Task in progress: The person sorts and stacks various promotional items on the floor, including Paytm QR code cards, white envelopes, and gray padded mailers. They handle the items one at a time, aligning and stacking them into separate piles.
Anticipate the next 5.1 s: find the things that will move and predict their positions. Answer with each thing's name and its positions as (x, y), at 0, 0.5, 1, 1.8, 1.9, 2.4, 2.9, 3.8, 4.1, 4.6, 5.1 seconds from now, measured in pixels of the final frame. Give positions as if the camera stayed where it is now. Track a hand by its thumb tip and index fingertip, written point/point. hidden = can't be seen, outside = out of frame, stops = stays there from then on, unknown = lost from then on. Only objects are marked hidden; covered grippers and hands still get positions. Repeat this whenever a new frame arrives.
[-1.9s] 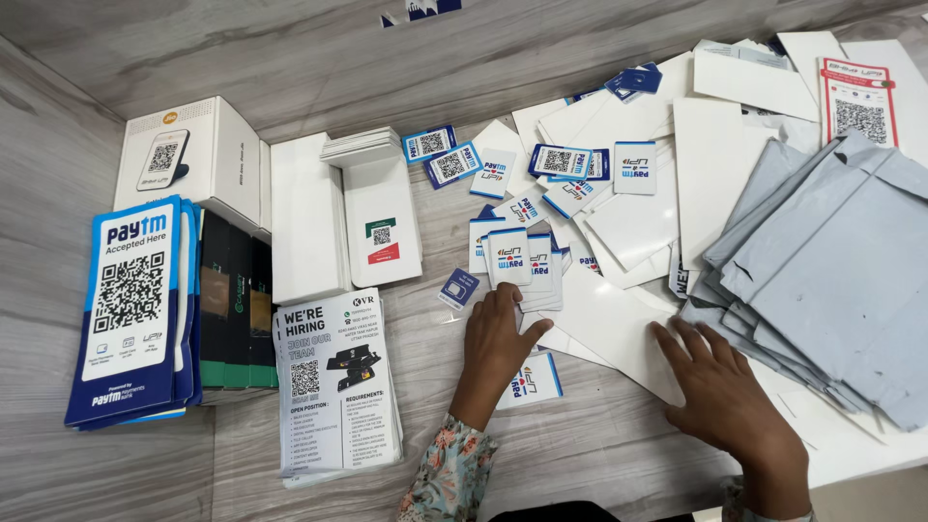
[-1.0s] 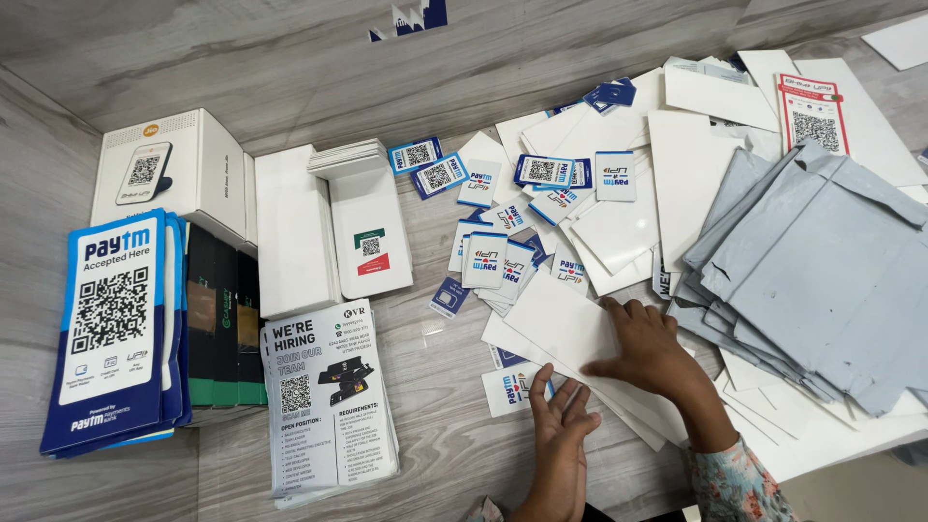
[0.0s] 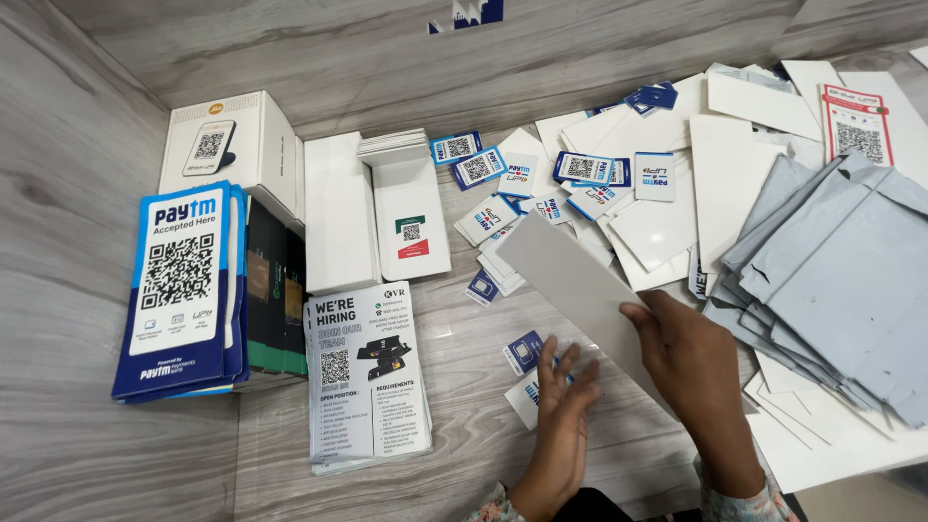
bunch of long white envelopes: (594, 302) (565, 298) (423, 243) (321, 198) (323, 198) (334, 215) stops
bunch of long white envelopes: (724, 186) (724, 186) (724, 186) (724, 186) (724, 186) (724, 186) (719, 185) (707, 214) (692, 228) (571, 245) (565, 286)
left hand: (596, 389)/(554, 339) (562, 332)/(511, 285) (429, 297)/(385, 259) (330, 279)/(336, 260) (332, 278)/(339, 263) (456, 291)/(447, 264) (669, 228)/(665, 187) (678, 211)/(649, 203) (667, 221)/(640, 208) (563, 238)/(544, 216) (568, 291)/(536, 250)
right hand: (631, 311)/(640, 306) (575, 318)/(585, 280) (488, 347)/(481, 332) (348, 252)/(354, 221) (354, 249)/(357, 226) (618, 209)/(622, 187) (696, 204)/(725, 185) (685, 227)/(709, 206) (680, 233)/(696, 209) (616, 259)/(627, 230) (595, 266)/(610, 227)

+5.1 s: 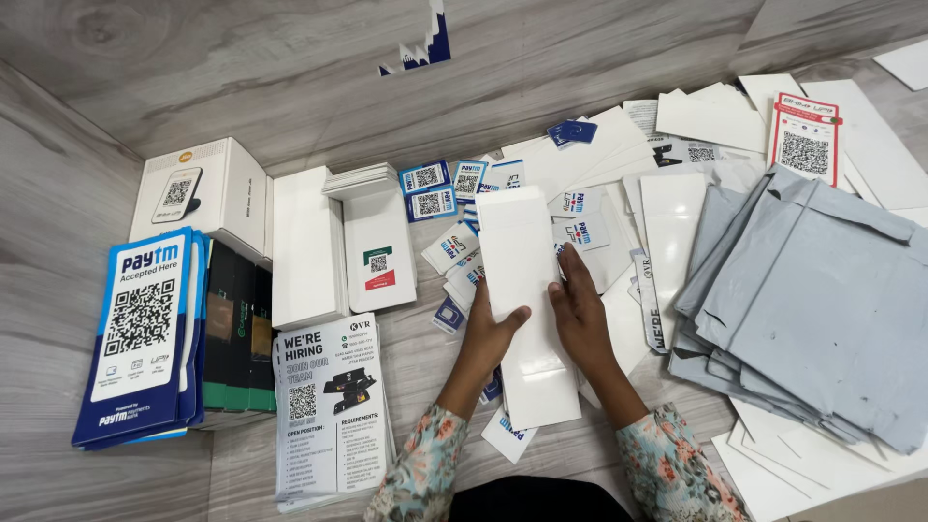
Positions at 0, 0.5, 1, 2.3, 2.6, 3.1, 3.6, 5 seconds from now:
bunch of long white envelopes: (525, 304) (508, 301) (520, 305) (288, 239) (297, 229) (292, 232) (301, 238) (301, 238)
bunch of small Paytm QR cards: hidden hidden hidden hidden hidden hidden (468, 292) (490, 284)
left hand: (530, 309)/(500, 269) (512, 327)/(459, 277) (500, 336)/(483, 305) (318, 334)/(309, 303) (301, 311)/(306, 283) (310, 317)/(307, 279) (446, 314)/(443, 280) (467, 298)/(489, 272)
right hand: (554, 284)/(568, 244) (530, 312)/(540, 270) (521, 330)/(537, 300) (326, 306)/(340, 320) (318, 306)/(349, 303) (347, 322)/(367, 313) (500, 302)/(457, 271) (503, 300)/(500, 258)

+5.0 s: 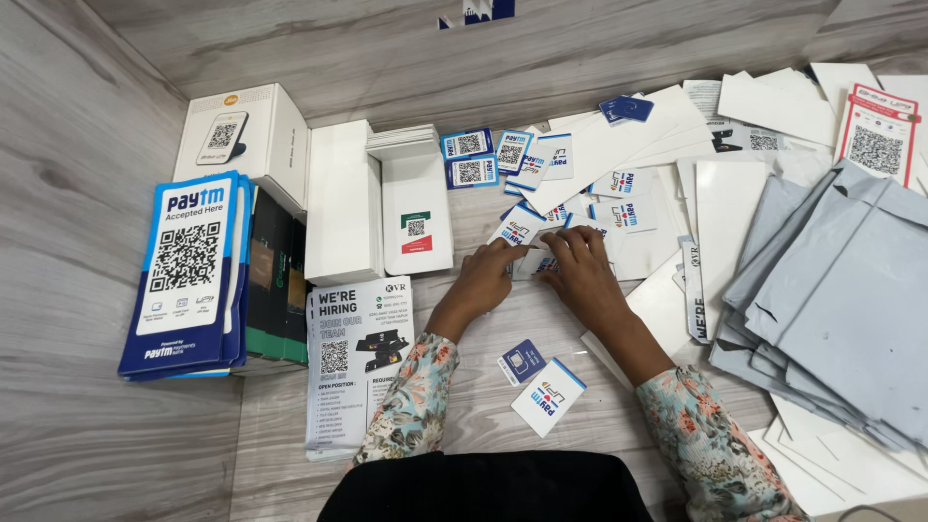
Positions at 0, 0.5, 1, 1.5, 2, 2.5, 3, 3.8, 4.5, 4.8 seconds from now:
bunch of small Paytm QR cards: (531, 262) (525, 270) (538, 275) (523, 230) (467, 141) (461, 133) (467, 140) stops
stack of small blue Paytm QR cards: (471, 171) (471, 171) (471, 171) (471, 171) (471, 171) (471, 171) (479, 173) (483, 278) stops
few small blue Paytm QR cards: (512, 152) (512, 152) (512, 152) (512, 152) (512, 152) (512, 152) (512, 152) (516, 151) (523, 138) (523, 137)
left hand: (504, 275)/(530, 250) (517, 284)/(517, 248) (510, 289)/(522, 275) (499, 270)/(486, 244) (489, 275)/(482, 243) (491, 275)/(488, 244) (491, 275)/(495, 250) (462, 255)/(478, 235) (467, 251)/(484, 236) (465, 256)/(485, 237)
right hand: (543, 279)/(546, 235) (537, 285)/(527, 256) (540, 306)/(537, 277) (534, 261)/(531, 212) (479, 165)/(471, 133) (475, 151)/(471, 133) (504, 177)/(499, 171) (519, 164)/(568, 150) (524, 178)/(544, 144) (529, 172)/(542, 130)

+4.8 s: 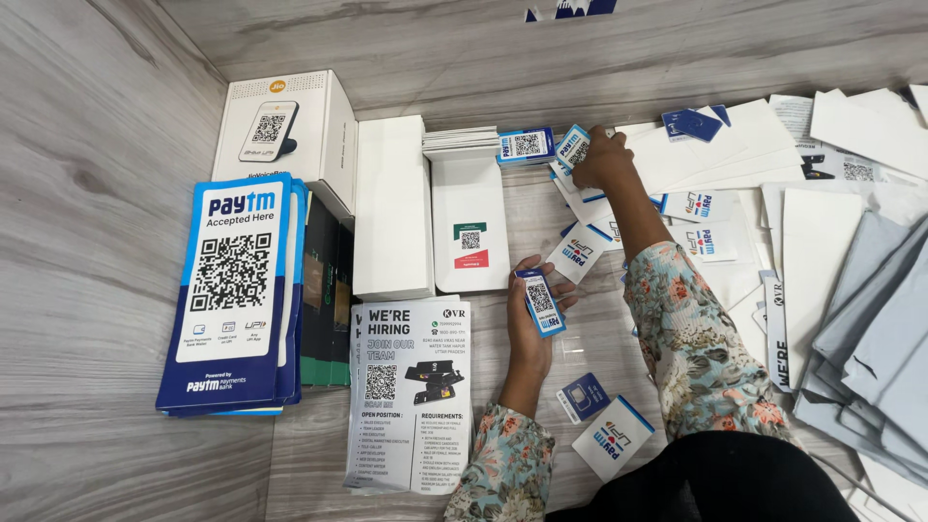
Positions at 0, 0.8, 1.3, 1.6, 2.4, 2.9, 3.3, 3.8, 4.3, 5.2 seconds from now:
stack of small blue Paytm QR cards: (541, 300) (534, 300) (548, 327) (559, 337) (574, 247) (611, 239) (616, 231) (662, 312) (646, 303) (547, 309)
few small blue Paytm QR cards: (574, 146) (600, 169) (542, 300) hidden hidden hidden hidden hidden hidden hidden
bunch of white and blue Paytm UPI cards: hidden (665, 276) (665, 276) (665, 276) (666, 267) (673, 271) (677, 219) (668, 215) (731, 277) (599, 330)
left hand: (517, 280)/(539, 259) (510, 281)/(531, 255) (538, 291)/(545, 259) (560, 311)/(568, 293) (587, 276)/(565, 234) (611, 274)/(611, 221) (613, 268)/(608, 214) (682, 357)/(638, 288) (651, 342)/(624, 273) (563, 318)/(575, 300)
right hand: (580, 186)/(596, 140) (593, 165)/(606, 145) (547, 338)/(552, 273) (564, 380)/(542, 277) (688, 281)/(673, 234) (681, 302)/(685, 256) (677, 248)/(687, 198) (660, 251)/(693, 206) (723, 275)/(726, 252) (631, 345)/(600, 338)

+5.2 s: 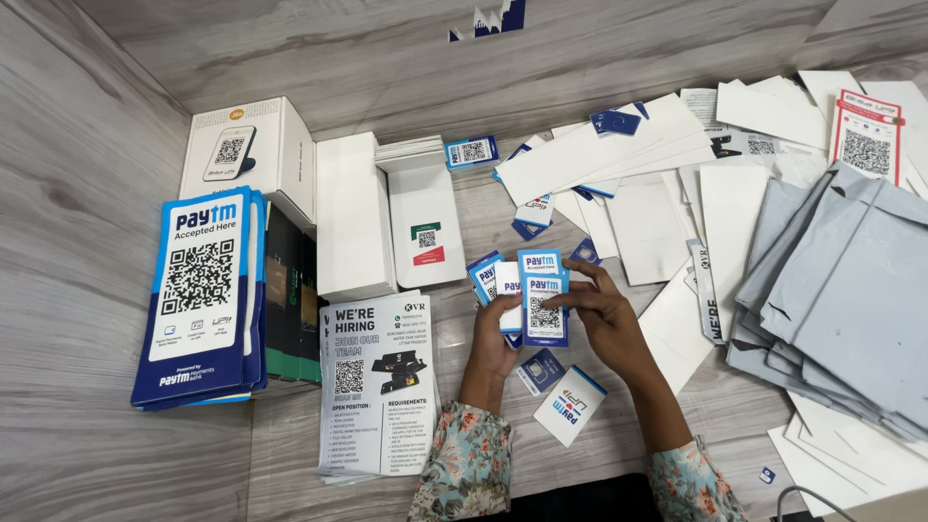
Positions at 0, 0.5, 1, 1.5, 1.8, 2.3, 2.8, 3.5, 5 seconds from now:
stack of small blue Paytm QR cards: (500, 287) (489, 294) (491, 290) (481, 288) (489, 299) (515, 304) (527, 328) (536, 309) (468, 150)
bunch of white and blue Paytm UPI cards: (544, 297) (553, 299) (544, 313) (535, 314) (555, 291) (522, 307) hidden hidden hidden
left hand: (515, 294)/(525, 278) (495, 292)/(489, 262) (512, 278)/(496, 270) (494, 275)/(489, 272) (481, 279)/(497, 273) (479, 284)/(520, 264) (539, 316)/(548, 293) (538, 298)/(536, 273) (519, 283)/(497, 262)
right hand: (574, 308)/(545, 304) (551, 309)/(543, 292) (544, 325)/(535, 306) (534, 325)/(530, 317) (554, 297)/(550, 282) (518, 322)/(528, 291) (517, 372)/(518, 272) (536, 375)/(550, 256) (481, 167)/(468, 132)

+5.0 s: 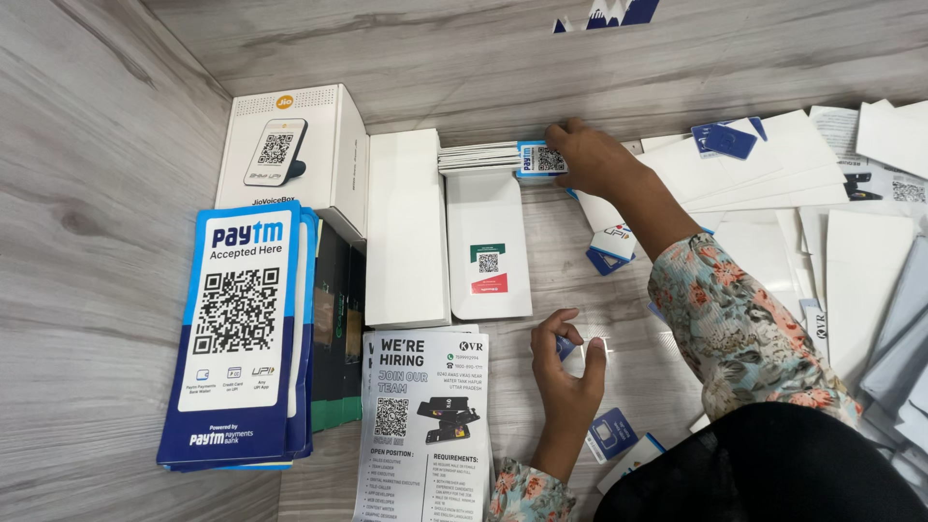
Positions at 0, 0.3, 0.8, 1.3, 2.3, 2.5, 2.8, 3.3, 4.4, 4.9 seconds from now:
white Paytm UPI card: (632, 464) (632, 464) (632, 464) (622, 478) (668, 320) (673, 316) (677, 324) (688, 326) (702, 356) (702, 356)
bunch of long white envelopes: (732, 170) (732, 170) (732, 170) (732, 170) (717, 193) (737, 175) (751, 187) (789, 157) (651, 375) (589, 358)
left hand: (601, 344)/(578, 314) (599, 344)/(578, 314) (577, 335)/(564, 312) (565, 352)/(574, 337) (622, 245)/(614, 199) (646, 231)/(647, 177) (655, 243)/(677, 180) (682, 188)/(707, 159) (638, 408)/(575, 332) (600, 396)/(533, 343)
right hand: (562, 187)/(552, 143) (559, 185)/(549, 145) (547, 187)/(556, 144) (652, 501)/(605, 441) (689, 322)/(691, 301) (697, 318)/(700, 298) (701, 320)/(701, 304) (706, 322)/(708, 306) (655, 392)/(667, 331) (625, 422)/(625, 368)

